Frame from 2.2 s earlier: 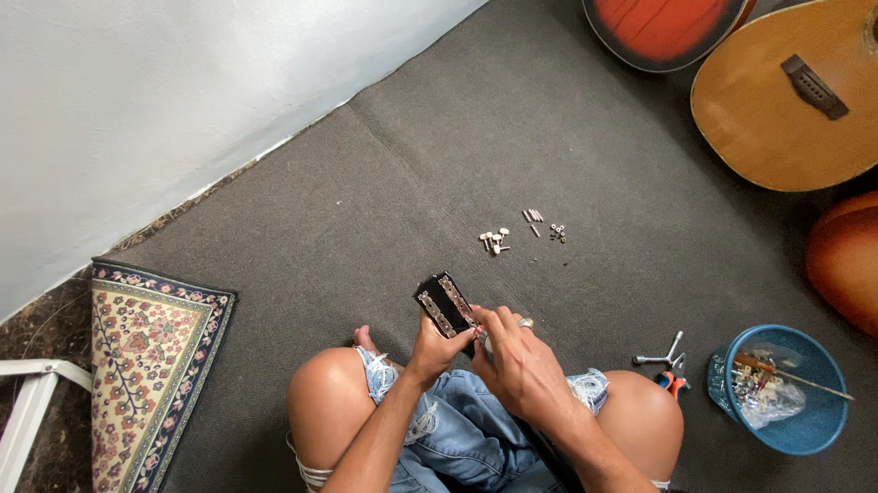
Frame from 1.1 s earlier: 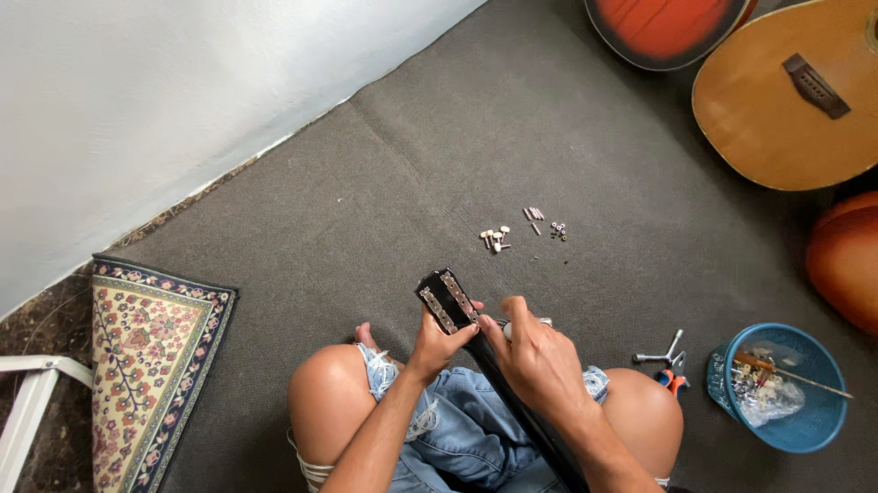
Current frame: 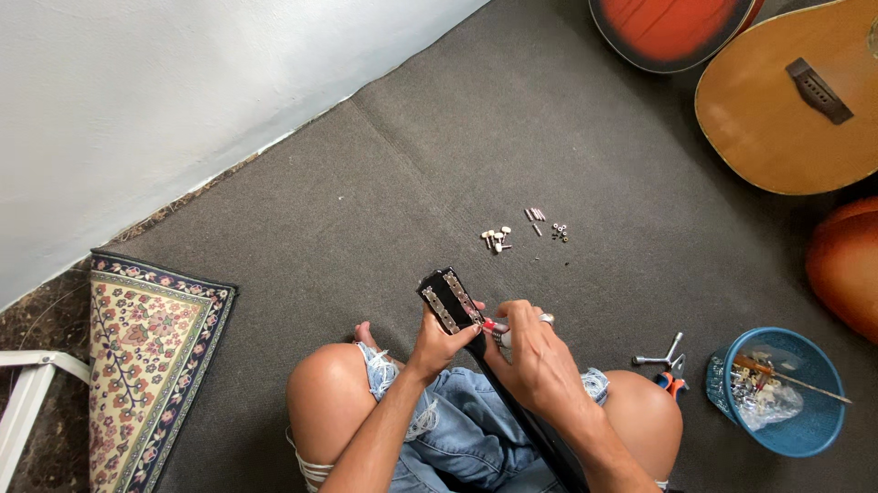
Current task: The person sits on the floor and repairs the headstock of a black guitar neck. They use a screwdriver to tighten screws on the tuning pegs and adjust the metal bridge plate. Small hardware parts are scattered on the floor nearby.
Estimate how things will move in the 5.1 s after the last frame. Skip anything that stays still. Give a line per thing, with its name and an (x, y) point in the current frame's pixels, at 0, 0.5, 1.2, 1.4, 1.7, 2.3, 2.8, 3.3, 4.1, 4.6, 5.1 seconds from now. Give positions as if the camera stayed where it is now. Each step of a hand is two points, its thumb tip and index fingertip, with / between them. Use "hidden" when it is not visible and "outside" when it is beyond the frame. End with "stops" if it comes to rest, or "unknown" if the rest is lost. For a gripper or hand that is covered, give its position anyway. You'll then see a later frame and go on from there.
screwdriver with red, striped handle and white cap: (498, 331) (503, 331) (504, 330) (504, 330) (507, 330) (504, 327) (546, 307) (498, 328) (488, 336) (491, 334) (494, 331)
right hand: (485, 338)/(500, 319) (491, 340)/(504, 315) (493, 336)/(508, 315) (484, 334)/(508, 318) (493, 338)/(509, 322) (492, 342)/(502, 322) (528, 311)/(529, 298) (480, 327)/(479, 319) (479, 339)/(476, 329) (479, 334)/(474, 326) (476, 329)/(476, 324)

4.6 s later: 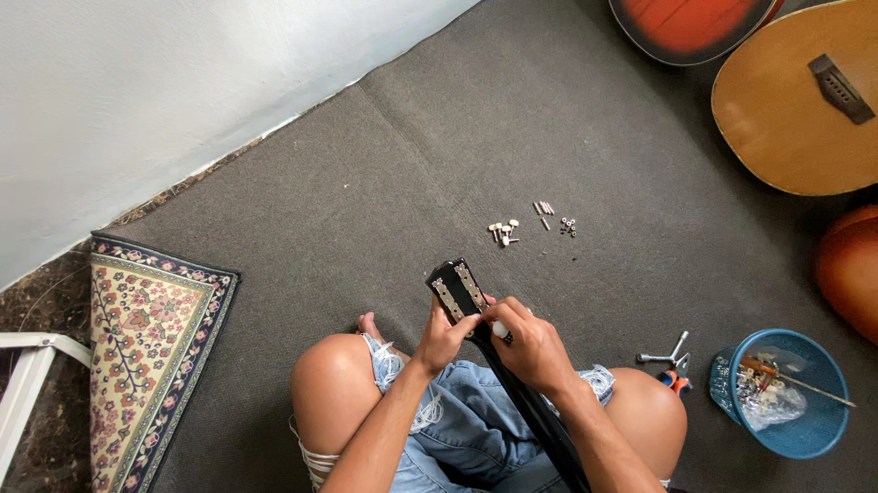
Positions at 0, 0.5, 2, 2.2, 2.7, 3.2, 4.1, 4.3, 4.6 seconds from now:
screwdriver with red, striped handle and white cap: (501, 330) (504, 327) (587, 281) (579, 284) (582, 267) (545, 277) (538, 281) (524, 292) (538, 283)
left hand: (484, 319)/(472, 287) (482, 319)/(473, 290) (480, 302)/(470, 287) (482, 302)/(475, 287) (484, 296)/(484, 285) (487, 294)/(491, 286) (481, 301)/(475, 284) (483, 303)/(479, 287) (478, 302)/(483, 290)
right hand: (488, 329)/(483, 321) (485, 324)/(485, 319) (561, 279)/(570, 274) (556, 280)/(565, 276) (561, 264)/(569, 260) (540, 281)/(541, 254) (514, 275)/(514, 270) (498, 289)/(496, 278) (520, 281)/(521, 256)

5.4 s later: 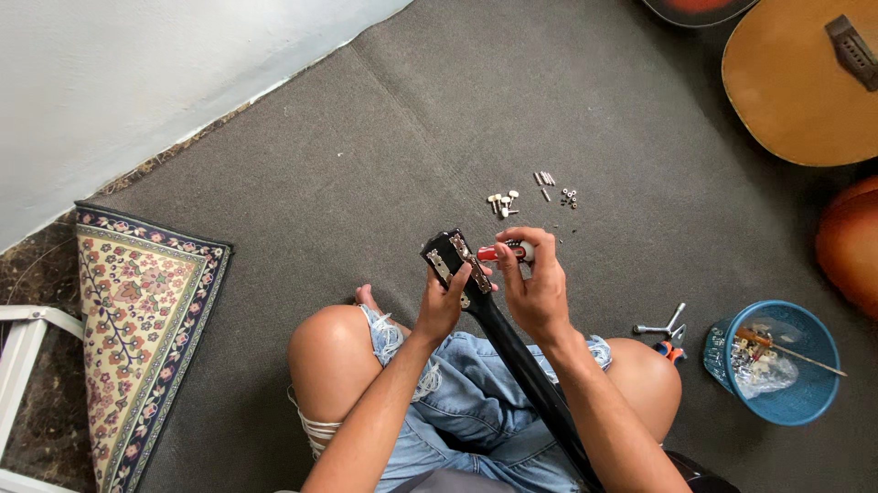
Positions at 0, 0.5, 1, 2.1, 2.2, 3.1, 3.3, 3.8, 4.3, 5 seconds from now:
screwdriver with red, striped handle and white cap: (502, 253) (502, 253) (497, 257) (468, 269) (469, 268) (465, 265) (471, 264) (463, 269) (472, 262) (475, 264)
left hand: (469, 265)/(465, 252) (467, 265)/(465, 253) (465, 266)/(456, 253) (456, 261)/(456, 278) (446, 260)/(452, 281) (459, 257)/(461, 273) (456, 257)/(456, 277) (459, 256)/(458, 277) (458, 257)/(459, 272) (455, 269)/(454, 281)
right hand: (504, 248)/(514, 236) (505, 249)/(515, 237) (479, 264)/(484, 241) (456, 268)/(456, 255) (451, 265)/(461, 243) (456, 273)/(455, 241) (457, 266)/(466, 247) (456, 277)/(456, 242) (454, 268)/(467, 234) (459, 266)/(478, 246)

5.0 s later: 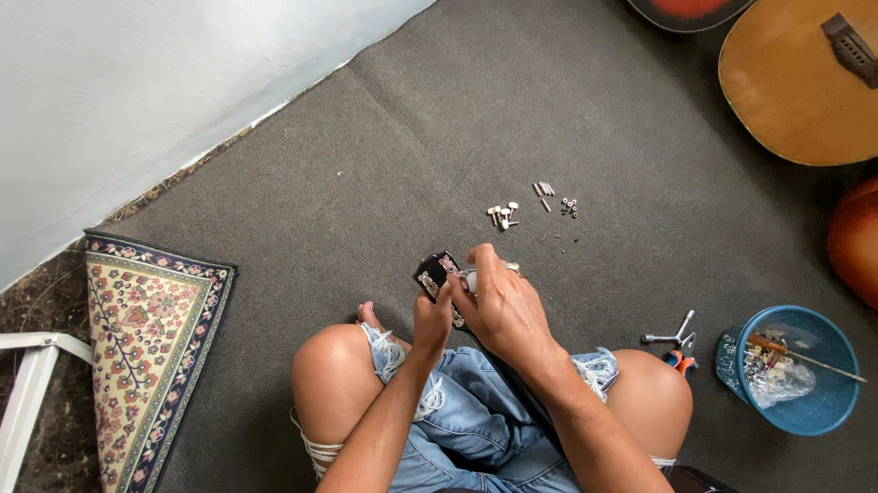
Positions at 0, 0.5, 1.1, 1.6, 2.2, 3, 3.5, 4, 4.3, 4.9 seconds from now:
black guitar neck with headstock: (505, 371) (503, 370) (493, 353) stops
screwdriver with red, striped handle and white cap: (469, 279) (471, 273) (474, 280) (494, 270) (465, 282) (462, 284) (463, 286) (463, 278) (457, 279) (464, 285)
left hand: (453, 284)/(453, 295) (456, 279)/(455, 295) (456, 270)/(459, 287) (453, 280)/(451, 309) (450, 280)/(462, 293) (446, 278)/(456, 303) (445, 276)/(463, 288) (443, 275)/(463, 276) (441, 276)/(461, 282) (441, 275)/(464, 286)
right hand: (453, 282)/(471, 261) (454, 277)/(469, 261) (458, 293)/(467, 260) (477, 279)/(482, 267) (453, 284)/(453, 278) stops

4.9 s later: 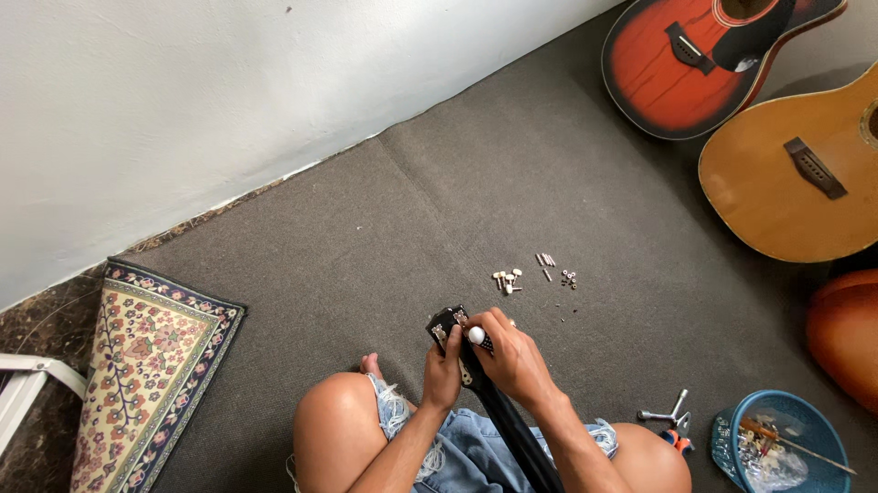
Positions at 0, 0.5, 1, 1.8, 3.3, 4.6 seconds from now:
black guitar neck with headstock: (497, 407) (499, 407) (499, 407) (500, 407) (502, 409) (524, 421)
screwdriver with red, striped handle and white cap: (479, 338) (479, 340) (477, 342) (483, 340) (482, 341) (578, 331)
right hand: (472, 342)/(469, 328) (480, 349)/(466, 332) (476, 349)/(467, 330) (477, 345)/(469, 329) (480, 348)/(466, 328) (566, 332)/(571, 327)

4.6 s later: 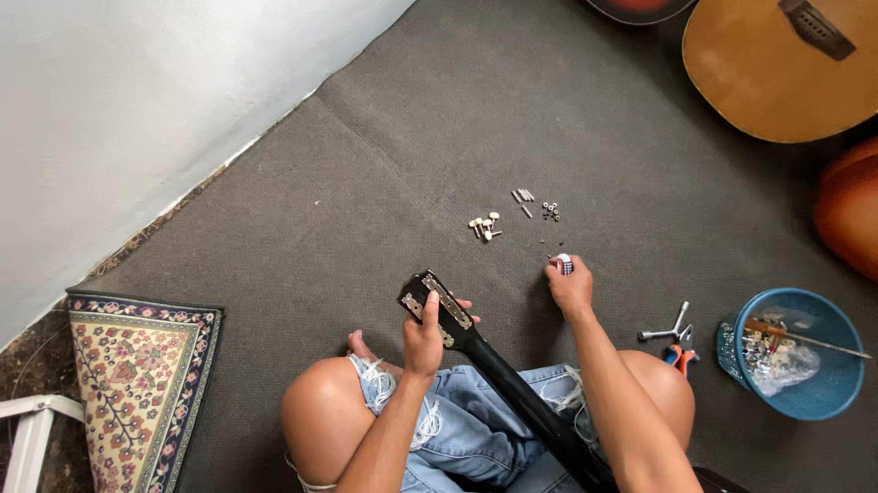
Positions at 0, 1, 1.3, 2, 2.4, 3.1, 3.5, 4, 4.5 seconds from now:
black guitar neck with headstock: (505, 378) (491, 368) (483, 369) (476, 369) stops
screwdriver with red, striped handle and white cap: (564, 264) (553, 258) (498, 264) (443, 290) (450, 291) (448, 295) (449, 277) (437, 281) (441, 278)
left hand: (434, 293)/(456, 296) (435, 292)/(456, 295) (436, 295)/(461, 302) (426, 298)/(445, 302) (425, 298)/(401, 274) (428, 297)/(421, 285) stops
right hand: (552, 268)/(556, 261) (536, 260)/(544, 255) (470, 267)/(471, 256) (422, 289)/(422, 287) (433, 293)/(427, 284) (428, 298)/(426, 285) (426, 283)/(429, 249) (418, 295)/(427, 261) (421, 290)/(430, 260)

